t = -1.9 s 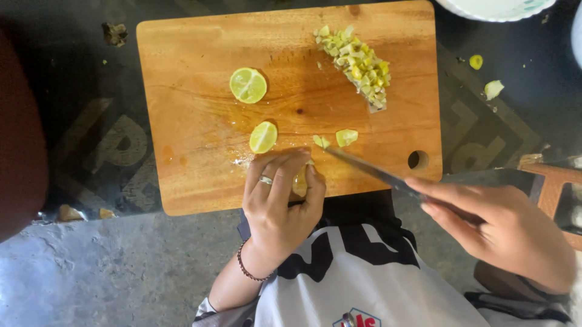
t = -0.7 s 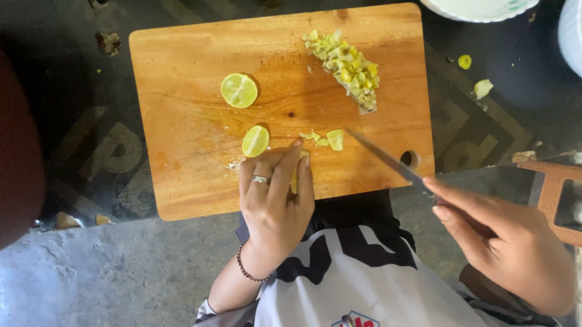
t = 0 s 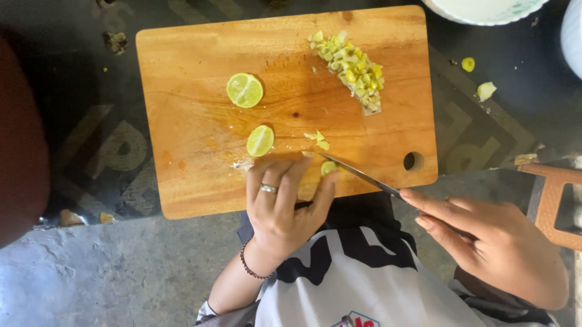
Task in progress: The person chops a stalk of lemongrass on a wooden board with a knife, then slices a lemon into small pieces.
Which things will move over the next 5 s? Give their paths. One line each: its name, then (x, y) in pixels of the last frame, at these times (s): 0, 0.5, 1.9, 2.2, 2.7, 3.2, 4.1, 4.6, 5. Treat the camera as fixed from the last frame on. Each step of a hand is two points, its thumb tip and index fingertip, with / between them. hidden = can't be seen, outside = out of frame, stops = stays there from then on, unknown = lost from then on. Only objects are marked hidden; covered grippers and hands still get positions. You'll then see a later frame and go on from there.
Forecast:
kitchen knife: (389, 190) (383, 181) (356, 178) (351, 176) (316, 160) (343, 148) (364, 158) (357, 162) (344, 175)
small lemon piece: (328, 169) (324, 173) (324, 173) (324, 173) (324, 173) (324, 173) (311, 170) (312, 163) (316, 164)
left hand: (326, 166)/(305, 156) (302, 159)/(293, 154) (300, 162)/(296, 158) (300, 164)/(295, 159) (307, 172)/(301, 164) (299, 165)/(297, 154) (321, 170)/(308, 157) (314, 168)/(303, 153) (317, 171)/(305, 158)
right hand: (418, 227)/(406, 192) (412, 215)/(399, 179) (386, 215)/(368, 177) (376, 211)/(363, 178) (357, 201)/(331, 171) (370, 188)/(355, 154) (389, 191)/(378, 159) (381, 209)/(374, 159) (370, 217)/(361, 179)

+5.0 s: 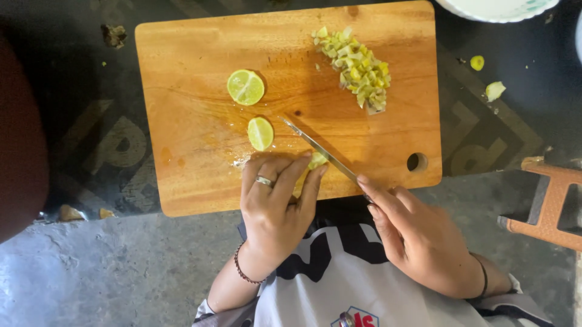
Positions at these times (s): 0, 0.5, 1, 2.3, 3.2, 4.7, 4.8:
kitchen knife: (346, 172) (347, 177) (333, 164) (316, 156) (358, 176) (327, 169) (323, 167)
left hand: (319, 167)/(307, 155) (320, 167)/(308, 159) (320, 170)/(310, 161) (314, 170)/(310, 162) (309, 170)/(303, 151) stops
right hand: (373, 214)/(364, 176) (368, 217)/(367, 189) (357, 206)/(351, 178) (346, 194)/(330, 166) (381, 206)/(379, 181) (353, 205)/(341, 180) (348, 204)/(334, 177)

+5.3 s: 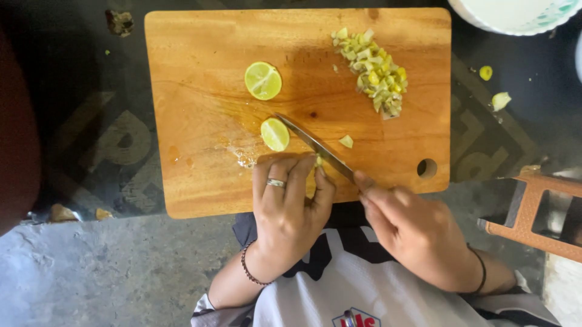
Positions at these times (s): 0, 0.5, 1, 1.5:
kitchen knife: (344, 169) (374, 172) (377, 184) (375, 181)
small lemon piece: (319, 161) (320, 160) (322, 160) (305, 175)
right hand: (365, 205)/(360, 179) (395, 206)/(394, 177) (395, 216)/(395, 188) (392, 217)/(388, 190)

